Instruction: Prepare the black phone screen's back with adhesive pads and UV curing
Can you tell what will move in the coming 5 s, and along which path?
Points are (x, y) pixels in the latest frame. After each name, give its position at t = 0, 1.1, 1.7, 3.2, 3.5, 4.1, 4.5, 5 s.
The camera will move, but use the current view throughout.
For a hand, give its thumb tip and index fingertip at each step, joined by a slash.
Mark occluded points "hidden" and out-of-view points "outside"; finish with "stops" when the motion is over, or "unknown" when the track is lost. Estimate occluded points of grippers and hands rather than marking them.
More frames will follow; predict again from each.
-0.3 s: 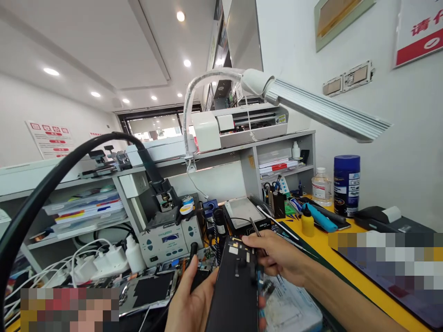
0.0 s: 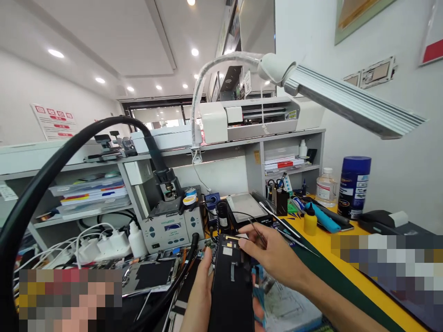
black phone screen: (232, 286) (227, 283) (234, 283) hidden (239, 300) stops
metal tweezers: (258, 236) hidden (287, 230) (285, 238) (285, 240) (284, 274) (285, 282) (287, 288)
left hand: (215, 246)/(239, 248) (218, 248)/(256, 284) (230, 268)/(268, 292) unknown
right hand: (241, 239)/(242, 241) (247, 244)/(247, 251) (258, 225)/(259, 232) (256, 230)/(261, 240) (256, 238)/(262, 245) (263, 285)/(252, 289) (263, 279)/(242, 281) (258, 280)/(243, 290)

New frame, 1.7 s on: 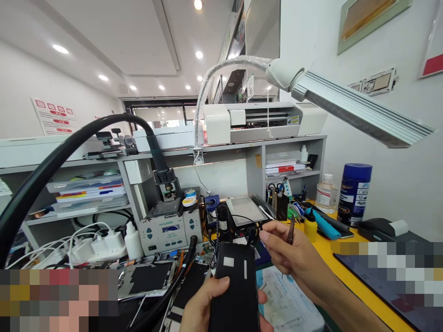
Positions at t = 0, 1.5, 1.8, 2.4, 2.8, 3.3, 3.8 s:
black phone screen: (235, 290) hidden (240, 308) stops
metal tweezers: (290, 236) (288, 244) (288, 246) (287, 282) (288, 290) (291, 297) (292, 298)
right hand: (261, 230)/(261, 237) (259, 235)/(263, 245) (258, 244)/(264, 251) (265, 293)/(254, 297) (265, 286)/(243, 288) (261, 288)/(245, 298) (261, 291)/(248, 304)

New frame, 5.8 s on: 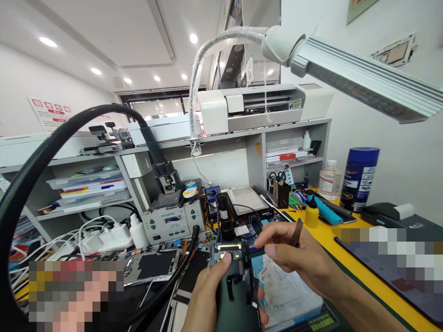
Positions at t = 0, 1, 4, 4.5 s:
black phone screen: (235, 289) (225, 291) (239, 293) (238, 294)
metal tweezers: (296, 238) hidden (285, 248) (282, 248)
left hand: (231, 250)/(243, 257) (221, 249)/(235, 261) (242, 267)/(238, 272) (240, 267)/(239, 274)

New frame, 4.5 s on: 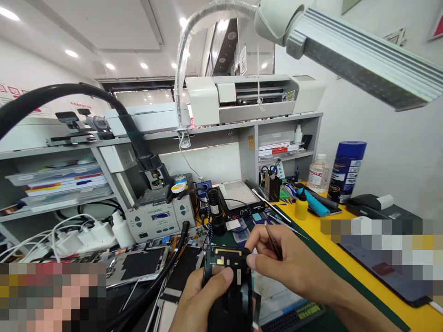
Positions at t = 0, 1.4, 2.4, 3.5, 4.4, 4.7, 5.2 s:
metal tweezers: (273, 243) (297, 232) (289, 236) (289, 236) stops
left hand: (229, 264)/(229, 270) (222, 264)/(245, 278) (224, 265)/(239, 283) (224, 266)/(238, 280) (225, 265)/(244, 279) (226, 266)/(249, 278) (227, 266)/(245, 278)
right hand: (248, 258)/(255, 260) (300, 197)/(280, 224) (292, 214)/(271, 240) (295, 215)/(272, 240) (290, 218)/(271, 240) stops

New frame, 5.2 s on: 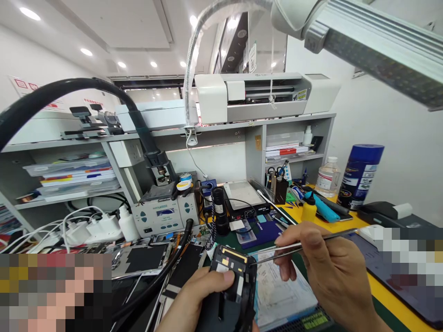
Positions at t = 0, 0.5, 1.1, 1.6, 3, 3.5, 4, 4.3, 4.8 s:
black phone screen: (228, 293) (229, 289) (230, 288) (231, 287) (215, 244) (204, 249) (178, 240) (183, 244) (181, 240)
metal tweezers: (303, 245) (299, 247) (298, 247) (300, 226) (260, 232) (253, 239) (264, 242) (260, 232) (266, 239)
left hand: (232, 268)/(250, 281) (228, 268)/(234, 268) unknown
right hand: (304, 224)/(280, 248) (303, 226)/(279, 246) (300, 227)/(280, 246) (284, 223)/(279, 229) (250, 229)/(255, 221) (239, 238)/(245, 223) (263, 217)/(257, 232) (248, 237)/(266, 258) (254, 244)/(253, 241)

